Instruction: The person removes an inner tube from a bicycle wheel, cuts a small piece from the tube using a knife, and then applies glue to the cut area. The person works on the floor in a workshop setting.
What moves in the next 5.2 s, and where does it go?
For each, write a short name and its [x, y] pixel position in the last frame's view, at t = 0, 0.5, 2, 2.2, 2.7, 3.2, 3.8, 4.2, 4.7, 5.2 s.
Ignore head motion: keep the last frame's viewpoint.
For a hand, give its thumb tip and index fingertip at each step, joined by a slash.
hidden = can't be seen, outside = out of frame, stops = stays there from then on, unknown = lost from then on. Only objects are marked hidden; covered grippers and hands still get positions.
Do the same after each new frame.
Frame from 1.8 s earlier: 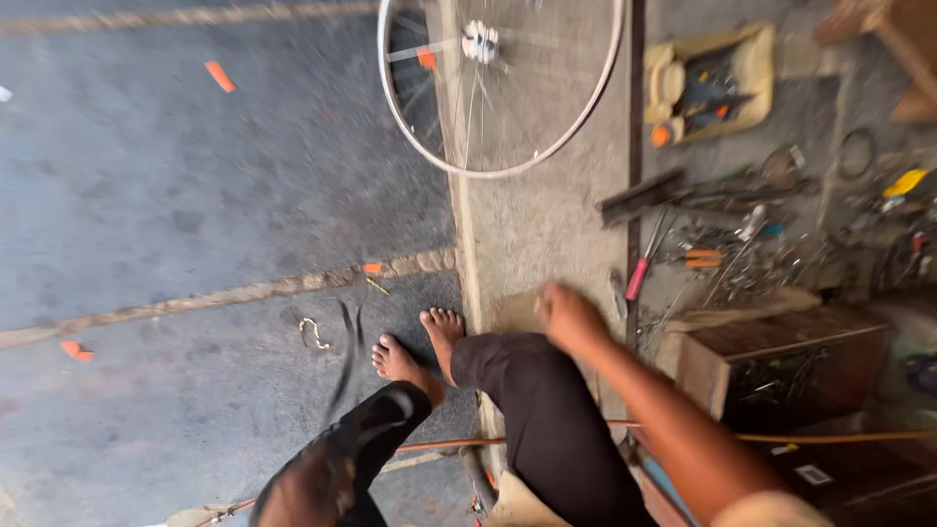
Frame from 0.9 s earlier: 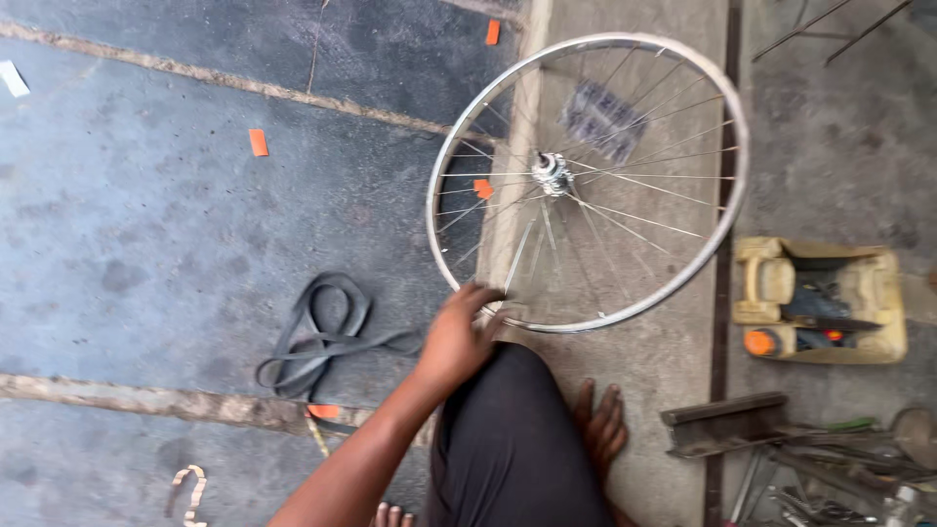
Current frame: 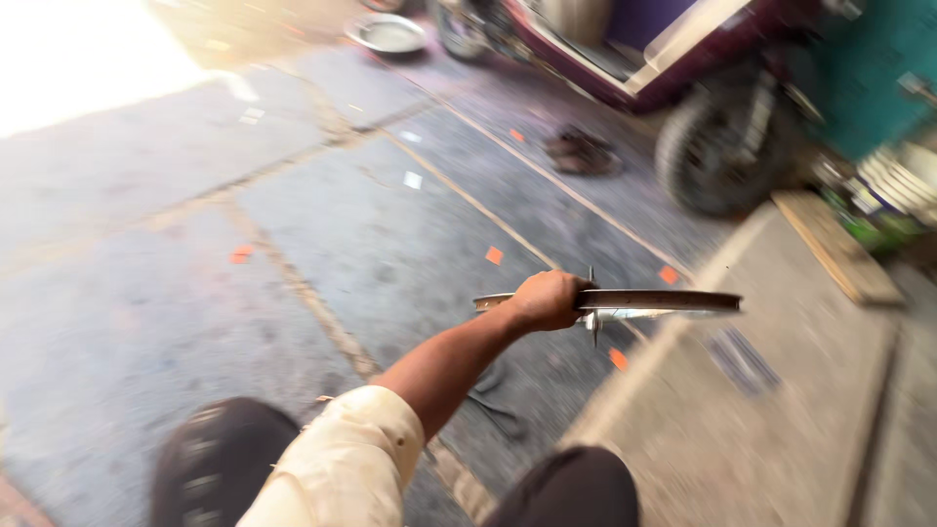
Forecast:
silver spoked bicycle wheel: [603, 305] [416, 241] [407, 275] [406, 276] [409, 254] [420, 237] [442, 345] [452, 372] [445, 387] [448, 387]
long dark rubber strip: [495, 398] [495, 398] [502, 365] [501, 351] [507, 344] [519, 337] [546, 373] [513, 393] [487, 396] [486, 371]
left hand: [580, 308]/[594, 295] [382, 249]/[379, 233] [392, 247]/[374, 244] [389, 246]/[377, 249] [383, 241]/[372, 226] [394, 250]/[379, 224] [450, 362]/[424, 323] [457, 400]/[449, 354] [444, 362]/[453, 383] [447, 367]/[451, 391]

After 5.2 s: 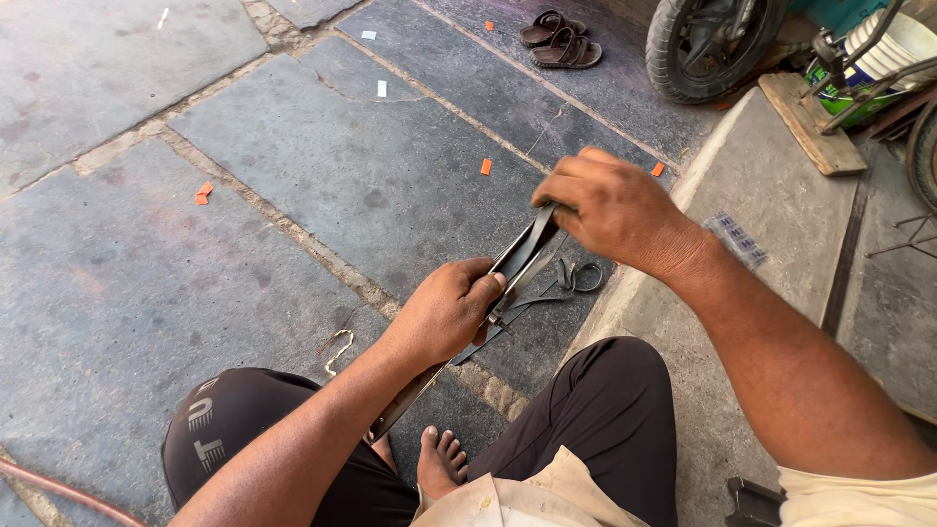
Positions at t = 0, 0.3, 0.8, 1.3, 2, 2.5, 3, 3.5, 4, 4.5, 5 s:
silver spoked bicycle wheel: [471, 307] [479, 303] [499, 309] [518, 303] [394, 236] [391, 193] [421, 209] [403, 213] [405, 218] [394, 213] [393, 211]
long dark rubber strip: [539, 271] [537, 258] [553, 265] [540, 219] [520, 330] [507, 327] [436, 373] [439, 367] [442, 249] [431, 219] [430, 213]
left hand: [498, 273]/[500, 298] [498, 274]/[497, 304] [504, 302]/[487, 330] [422, 306]/[428, 314] [443, 421]/[461, 423] [246, 329]/[272, 319] [405, 164]/[419, 182] [404, 167]/[417, 185] [417, 174]/[426, 193] [420, 179]/[433, 193] [422, 183]/[435, 196]
right hand: [549, 213]/[544, 200] [575, 182]/[559, 171] [605, 205]/[594, 193] [648, 197]/[641, 192] [546, 265]/[540, 256] [435, 364]/[429, 364] [433, 359]/[423, 368] [441, 370]/[439, 369] [452, 285]/[457, 280] [437, 245]/[441, 231] [439, 219]/[445, 211]

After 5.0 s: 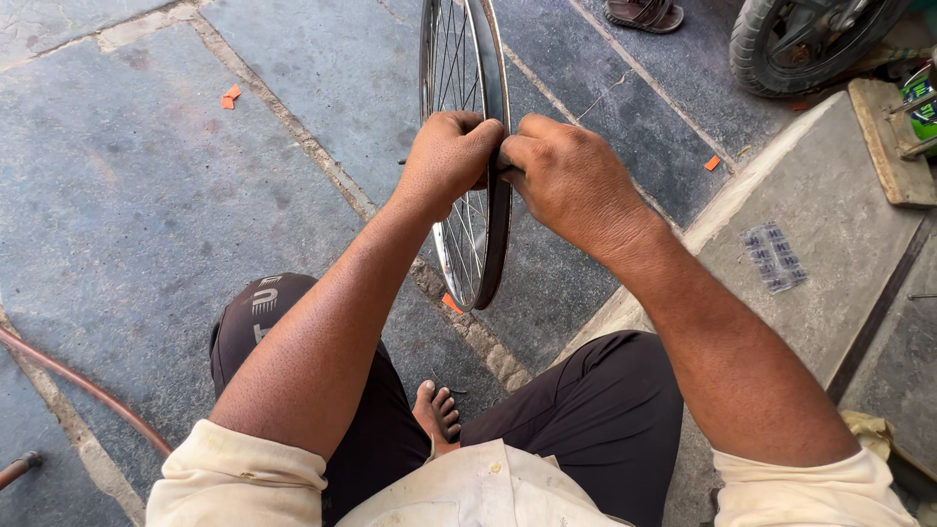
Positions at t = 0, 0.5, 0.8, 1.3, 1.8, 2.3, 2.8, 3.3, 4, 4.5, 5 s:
silver spoked bicycle wheel: [464, 154] [467, 147] [468, 143] [463, 155] [398, 117] [372, 196] [551, 205] stops
long dark rubber strip: [498, 164] [497, 157] [492, 141] [495, 262] [526, 176] [550, 245] [594, 300] [642, 328] [620, 360] hidden hidden
yellow plastic jerrycan toolbox: [881, 446] [881, 446] [881, 446] [881, 446] [881, 446] [881, 446] [881, 446] [881, 446] outside [824, 430] [824, 430]
large brass-handled scissors: hidden hidden hidden hidden hidden hidden hidden hidden hidden [826, 454] [778, 425]
left hand: [496, 128]/[504, 146] [495, 129]/[502, 147] [492, 133]/[498, 155] [453, 138]/[462, 142] [390, 118]/[388, 117] [388, 291]/[389, 289] [602, 297]/[591, 299] [562, 298]/[559, 305] [604, 349]/[600, 356] unknown
right hand: [508, 173]/[517, 165] [496, 170]/[508, 162] [490, 172]/[503, 168] [524, 240]/[531, 240] [626, 300]/[622, 303] [625, 298]/[618, 302] [605, 299]/[594, 302] [783, 376]/[784, 372] [788, 434]/[798, 430] [769, 453]/[774, 449] [752, 423]/[753, 426]

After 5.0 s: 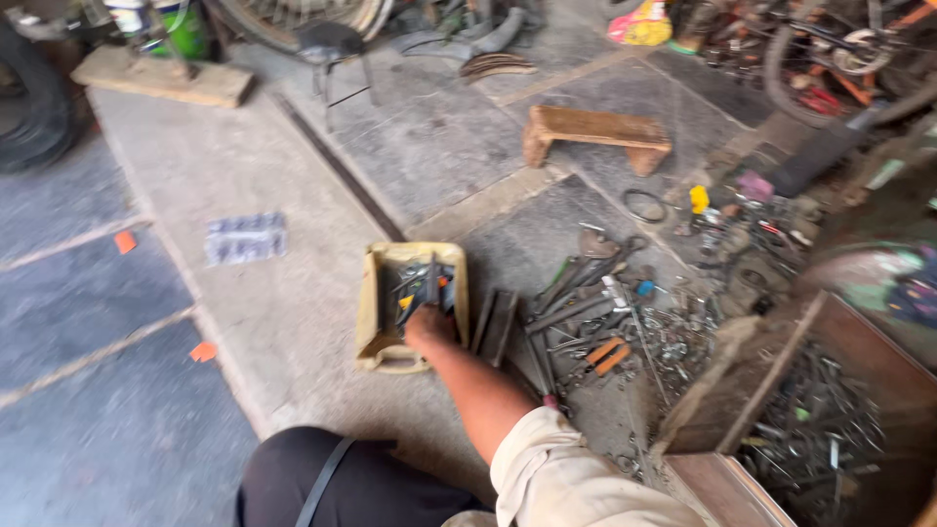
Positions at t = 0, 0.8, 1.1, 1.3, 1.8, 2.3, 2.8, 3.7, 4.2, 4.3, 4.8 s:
large brass-handled scissors: [430, 293] [456, 282] [458, 279] [459, 281] [441, 296] [423, 472] outside outside [503, 433] [501, 441] [504, 454]
short rubber strip offcut: hidden hidden hidden hidden hidden hidden hidden hidden [329, 476] [329, 476] [321, 436]
right hand: [424, 316]/[430, 310] [453, 302]/[469, 289] [455, 304]/[468, 295] [445, 320]/[460, 306] [424, 303]/[434, 305] [425, 485]/[420, 478] outside outside [517, 462]/[519, 438] [513, 453]/[512, 442] [352, 411]/[349, 398]

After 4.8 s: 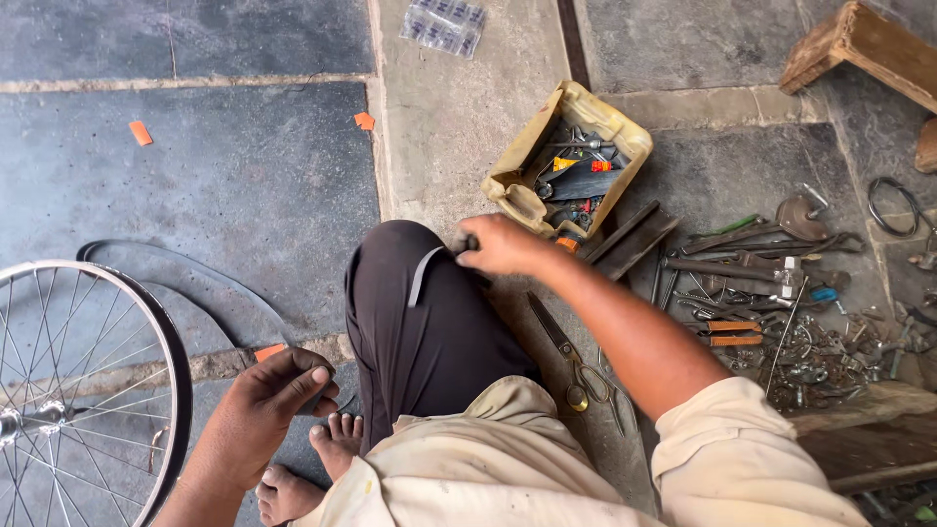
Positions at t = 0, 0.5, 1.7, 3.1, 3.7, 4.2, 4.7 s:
long dark rubber strip: [242, 293] [183, 370] [230, 350] [234, 369] [235, 370] [249, 367] [259, 363]
short rubber strip offcut: [427, 263] hidden [89, 61] stops
left hand: [322, 370]/[330, 379] [358, 370]/[366, 345] [193, 340]/[190, 318] [45, 431]/[60, 410] [191, 411]/[192, 419] [225, 408]/[228, 394] [201, 432]/[198, 430]
right hand: [461, 255]/[461, 243] [491, 179]/[478, 141] [227, 298]/[219, 305] [298, 313]/[311, 302] [277, 344]/[301, 332] [304, 339]/[313, 327] [326, 305]/[345, 290]

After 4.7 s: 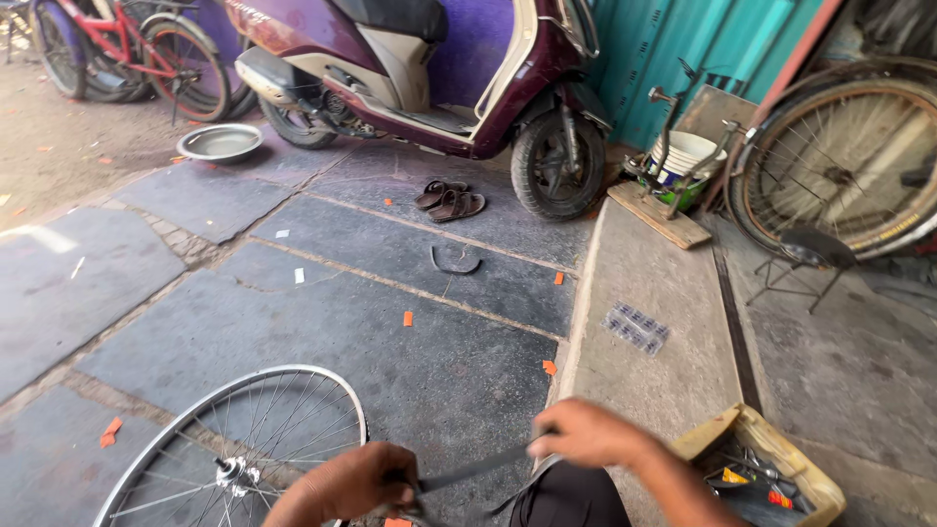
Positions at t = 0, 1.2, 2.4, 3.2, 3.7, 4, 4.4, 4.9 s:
long dark rubber strip: [471, 470] [559, 445] [462, 490] [463, 494] [468, 498] [478, 488] [544, 400] [585, 376]
left hand: [416, 496]/[411, 495] [351, 466]/[346, 473] [472, 451]/[468, 457] [468, 450]/[461, 451] [475, 455]/[464, 456] [489, 464]/[473, 451] [486, 485]/[478, 479] [377, 416]/[379, 406]
right hand: [533, 455]/[545, 453] [776, 425]/[784, 429] [491, 433]/[482, 432] [483, 451]/[472, 442] [480, 451]/[475, 455] [500, 421]/[495, 428] [632, 322]/[631, 330] [825, 322]/[827, 319]

